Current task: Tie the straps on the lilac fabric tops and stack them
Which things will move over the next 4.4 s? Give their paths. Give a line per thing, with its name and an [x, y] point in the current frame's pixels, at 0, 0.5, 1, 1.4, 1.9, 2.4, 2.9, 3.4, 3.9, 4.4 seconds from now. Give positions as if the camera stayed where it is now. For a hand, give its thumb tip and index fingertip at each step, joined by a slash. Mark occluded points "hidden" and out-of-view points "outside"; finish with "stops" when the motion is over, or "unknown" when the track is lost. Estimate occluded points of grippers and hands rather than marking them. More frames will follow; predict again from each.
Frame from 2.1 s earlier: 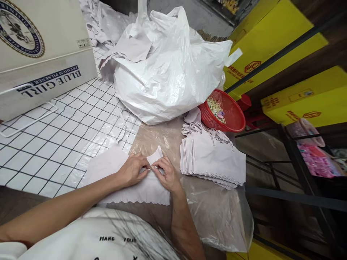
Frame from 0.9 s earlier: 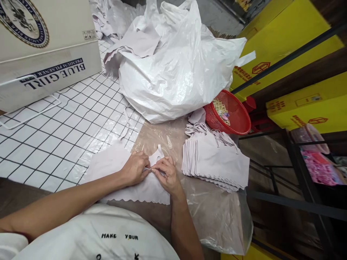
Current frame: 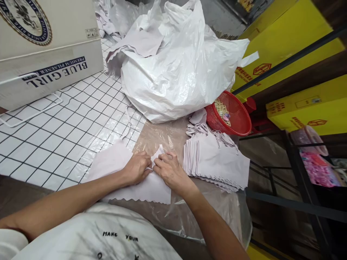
lilac fabric top with straps: [130, 178] [130, 178] [130, 178] [130, 177] [130, 176] [131, 176] [132, 174] [137, 179] [126, 179] [127, 171]
left hand: [150, 169]/[148, 171] [151, 168]/[151, 170] [154, 170]/[153, 170] [156, 169]/[152, 171] [156, 170]/[149, 173] [155, 168]/[149, 172] [153, 165]/[158, 154] [140, 154]/[142, 155] [115, 137]/[117, 136] [114, 136]/[117, 136]
right hand: [156, 166]/[155, 171] [154, 166]/[154, 168] [155, 169]/[154, 171] [167, 152]/[168, 164] [162, 158]/[161, 158] [171, 136]/[168, 138] [163, 133]/[166, 140] [146, 127]/[145, 136] [101, 160]/[108, 159] [122, 196]/[113, 197]

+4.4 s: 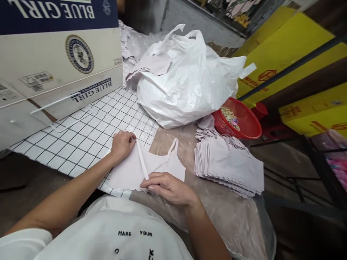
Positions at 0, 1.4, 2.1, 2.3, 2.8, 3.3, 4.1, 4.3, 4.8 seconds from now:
left hand: [133, 140]/[135, 140] [155, 160]/[153, 162] [145, 141]/[145, 145] [140, 146]/[141, 149] [136, 158]/[136, 159] stops
right hand: [146, 187]/[137, 189] [154, 155]/[151, 162] [146, 138]/[148, 142] [144, 144]/[147, 148] [141, 152]/[144, 158] [139, 153]/[142, 159] [141, 155]/[143, 160] [140, 154]/[142, 160] [142, 156]/[145, 161]

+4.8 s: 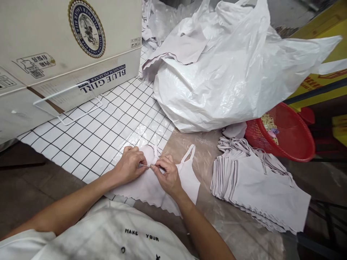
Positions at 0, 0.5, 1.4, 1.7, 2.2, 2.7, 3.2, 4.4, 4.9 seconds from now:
lilac fabric top with straps: [153, 186] [154, 179] [164, 192] [181, 171] [204, 163] [202, 157] [186, 130] [151, 193] [245, 103]
left hand: [147, 166]/[143, 168] [134, 165]/[131, 158] [123, 219]/[101, 204] [130, 192]/[116, 186] unknown
right hand: [152, 164]/[154, 171] [179, 181]/[179, 183] [240, 248]/[240, 240] [318, 249]/outside unknown

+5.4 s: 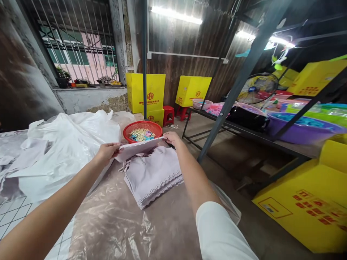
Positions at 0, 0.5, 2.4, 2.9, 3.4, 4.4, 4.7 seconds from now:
lilac fabric top with straps: [141, 148] [154, 165] [137, 166] [123, 174] stops
lilac fabric top with straps: [26, 157] [26, 157] [26, 157] [26, 157] [24, 163] outside outside
left hand: [126, 142]/[122, 145] [141, 181]/[138, 183] [145, 178]/[139, 162] [29, 199]/[39, 191] [9, 191]/[29, 182] outside outside
right hand: [161, 129]/[162, 129] [177, 154]/[180, 153] unknown

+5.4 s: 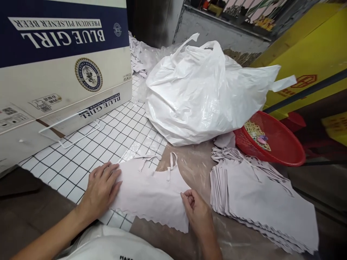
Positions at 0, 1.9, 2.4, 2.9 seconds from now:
lilac fabric top with straps: [152, 194] [174, 94] [165, 102] [215, 61]
left hand: [120, 180]/[124, 172] [167, 115]/[169, 109] [160, 121]/[161, 114] [146, 138]/[144, 128]
right hand: [182, 192]/[184, 199] [151, 118]/[150, 113] [152, 112]/[152, 107] [194, 53]/[185, 60]

